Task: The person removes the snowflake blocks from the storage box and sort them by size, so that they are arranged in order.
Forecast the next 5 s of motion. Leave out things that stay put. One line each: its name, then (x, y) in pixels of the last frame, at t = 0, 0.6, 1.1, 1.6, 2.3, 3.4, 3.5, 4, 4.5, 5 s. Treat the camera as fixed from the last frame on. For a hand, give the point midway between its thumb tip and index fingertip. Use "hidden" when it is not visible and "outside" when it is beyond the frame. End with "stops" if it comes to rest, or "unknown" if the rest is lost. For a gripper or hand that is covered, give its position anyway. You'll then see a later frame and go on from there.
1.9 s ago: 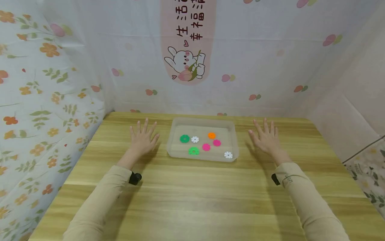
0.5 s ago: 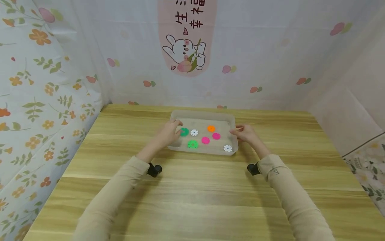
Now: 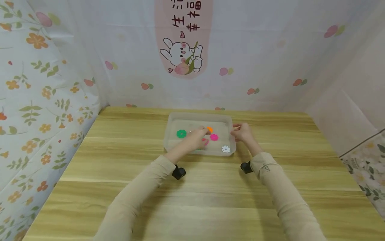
small white snowflake block: (226, 149) (226, 149) (226, 148) (223, 145) (226, 174) stops
left hand: (212, 139) (227, 148) (226, 147) (224, 145) (227, 170) (209, 138) (204, 134) (195, 134) stops

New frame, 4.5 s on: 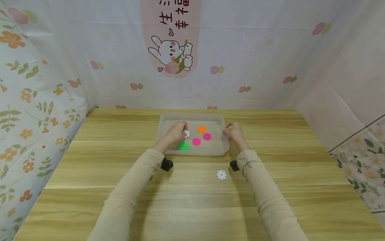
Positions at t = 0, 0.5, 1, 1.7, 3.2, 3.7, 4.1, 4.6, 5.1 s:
small white snowflake block: (186, 134) (187, 135) (198, 147) (210, 175) stops
pink snowflake block: (196, 141) (196, 141) (196, 141) (196, 141) (197, 142) (196, 141) (195, 140) (198, 145) (200, 163)
left hand: (188, 133) (189, 133) (201, 146) (213, 175) (200, 142) (200, 143) (199, 141) (201, 147) (203, 165)

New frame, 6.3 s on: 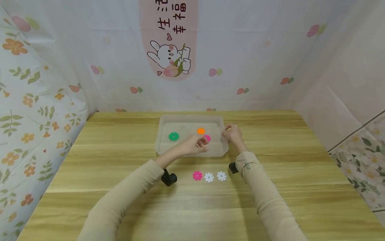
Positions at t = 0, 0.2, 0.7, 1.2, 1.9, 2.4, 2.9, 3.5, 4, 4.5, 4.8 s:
pink snowflake block: (207, 139) (207, 139) (207, 138) (207, 138) (199, 141) (189, 162) (185, 174) stops
left hand: (210, 148) (210, 141) (208, 139) (210, 140) (203, 144) (193, 164) (189, 177) (195, 164) (201, 135) stops

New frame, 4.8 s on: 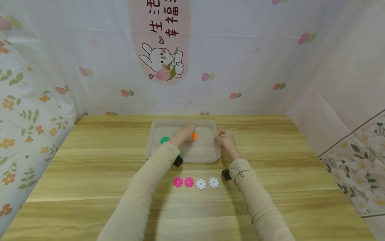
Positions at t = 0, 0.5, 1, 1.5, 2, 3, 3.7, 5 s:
orange snowflake block: (194, 136) (195, 136) (191, 139) (178, 158) (165, 182) stops
light green snowflake block: (176, 154) (176, 154) (176, 154) (176, 154) (176, 154) (176, 154) (176, 153) (159, 164)
left hand: (195, 137) (197, 136) (194, 138) (181, 157) (169, 180) (177, 155) (177, 153) (160, 164)

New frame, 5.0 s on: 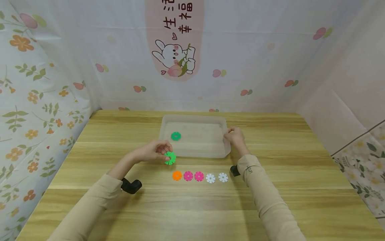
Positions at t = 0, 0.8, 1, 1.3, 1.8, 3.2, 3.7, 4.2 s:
light green snowflake block: (170, 158) (162, 177) stops
dark green snowflake block: (176, 136) (176, 136) (176, 136) (176, 136) (177, 136) (178, 139) (159, 157) (145, 178)
left hand: (172, 158) (164, 177) (166, 175) (173, 155) (179, 135) (180, 138) (161, 156) (149, 176)

